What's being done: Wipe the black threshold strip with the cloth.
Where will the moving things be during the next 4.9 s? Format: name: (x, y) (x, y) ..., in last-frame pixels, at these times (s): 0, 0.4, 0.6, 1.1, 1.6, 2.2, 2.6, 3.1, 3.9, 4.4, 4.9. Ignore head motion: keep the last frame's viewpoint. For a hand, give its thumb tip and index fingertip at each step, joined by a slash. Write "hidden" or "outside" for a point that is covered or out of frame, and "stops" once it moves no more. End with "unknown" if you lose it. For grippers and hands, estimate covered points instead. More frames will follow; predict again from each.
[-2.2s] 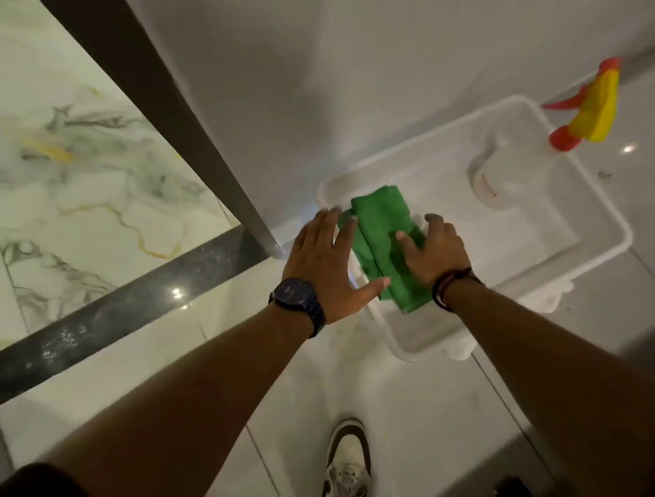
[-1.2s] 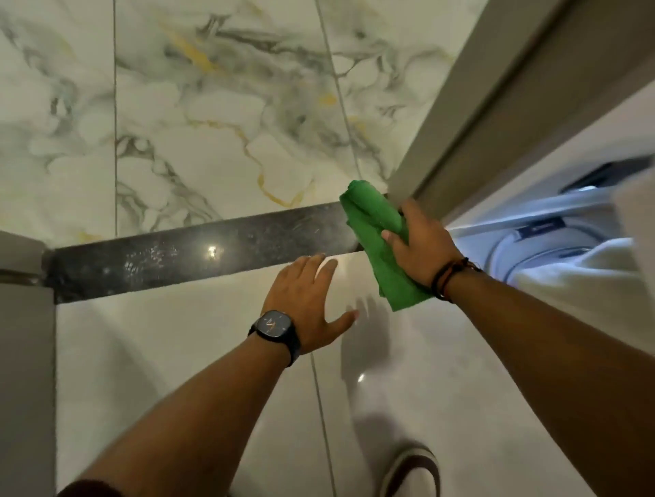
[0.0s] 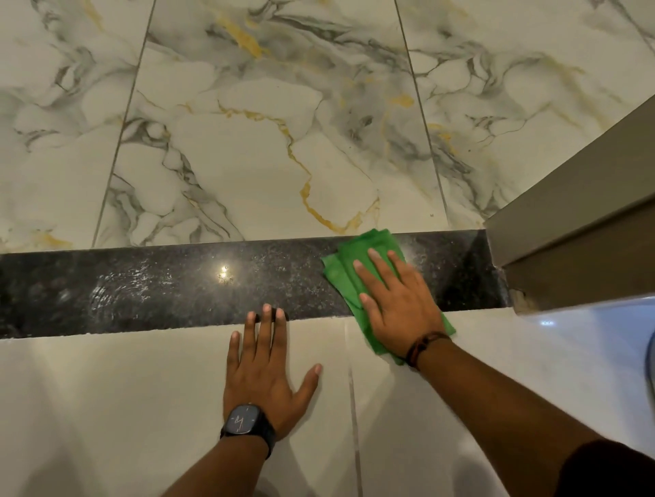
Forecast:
green cloth: (377, 287) (421, 288) (417, 274) (350, 297) (427, 285) (305, 290) (360, 274) (241, 285) (251, 269) (226, 319) (217, 275)
left hand: (313, 362)/(277, 313) (303, 358)/(265, 311) (306, 358)/(266, 309) (301, 357)/(261, 308) (297, 364)/(257, 310) (262, 361)/(202, 319) (168, 360)/(104, 327) (171, 361)/(103, 329) (126, 360)/(57, 336) (118, 363)/(54, 337) (97, 359)/(18, 348)
right hand: (365, 293)/(361, 259) (416, 287)/(411, 259) (407, 265)/(411, 236) (337, 309)/(334, 275) (416, 284)/(417, 254) (290, 307)/(276, 277) (346, 282)/(337, 255) (217, 298)/(210, 268) (229, 267)/(230, 236) (220, 336)/(198, 312) (195, 274)/(195, 244)

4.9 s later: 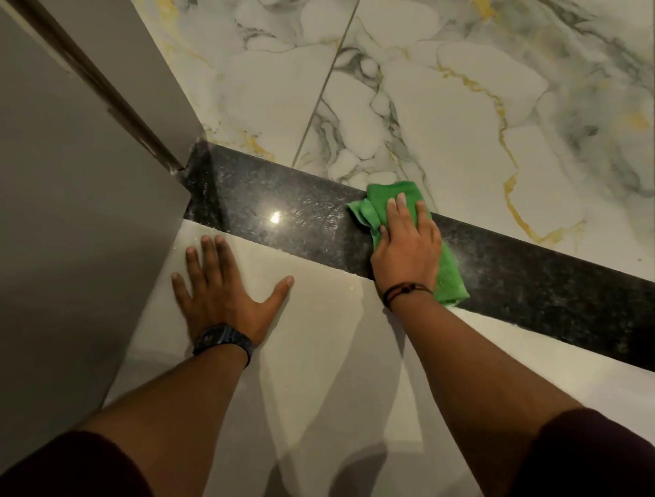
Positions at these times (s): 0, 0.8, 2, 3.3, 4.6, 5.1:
green cloth: (406, 240) (391, 240) (263, 177) (329, 204) (436, 282) (480, 264)
left hand: (287, 278)/(217, 240) (288, 280)/(216, 233) (287, 273)/(211, 226) (287, 276)/(205, 241) (382, 315)/(299, 262) (425, 324)/(335, 271)
right hand: (386, 231)/(393, 202) (369, 240)/(371, 207) (246, 189)/(220, 150) (322, 216)/(299, 188) (429, 295)/(409, 264) (461, 272)/(454, 231)

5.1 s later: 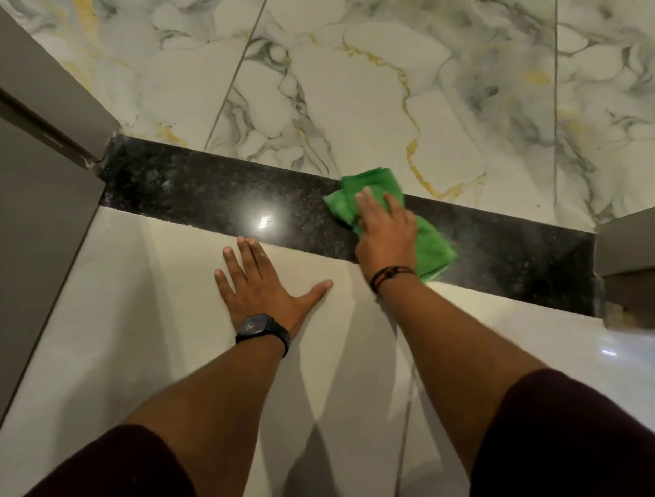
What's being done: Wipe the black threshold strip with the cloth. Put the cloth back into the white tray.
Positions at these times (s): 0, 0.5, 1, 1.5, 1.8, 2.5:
green cloth: (389, 222) (557, 265) (488, 325) (471, 360) (539, 360) hidden
left hand: (328, 279)/(247, 240) (396, 304)/(321, 254) (404, 316)/(329, 255) (414, 334)/(383, 264) (468, 306)/(448, 229) unknown
right hand: (373, 233)/(362, 194) (535, 259)/(541, 230) (475, 339)/(460, 297) (477, 345)/(498, 342) (544, 338)/(564, 326) unknown

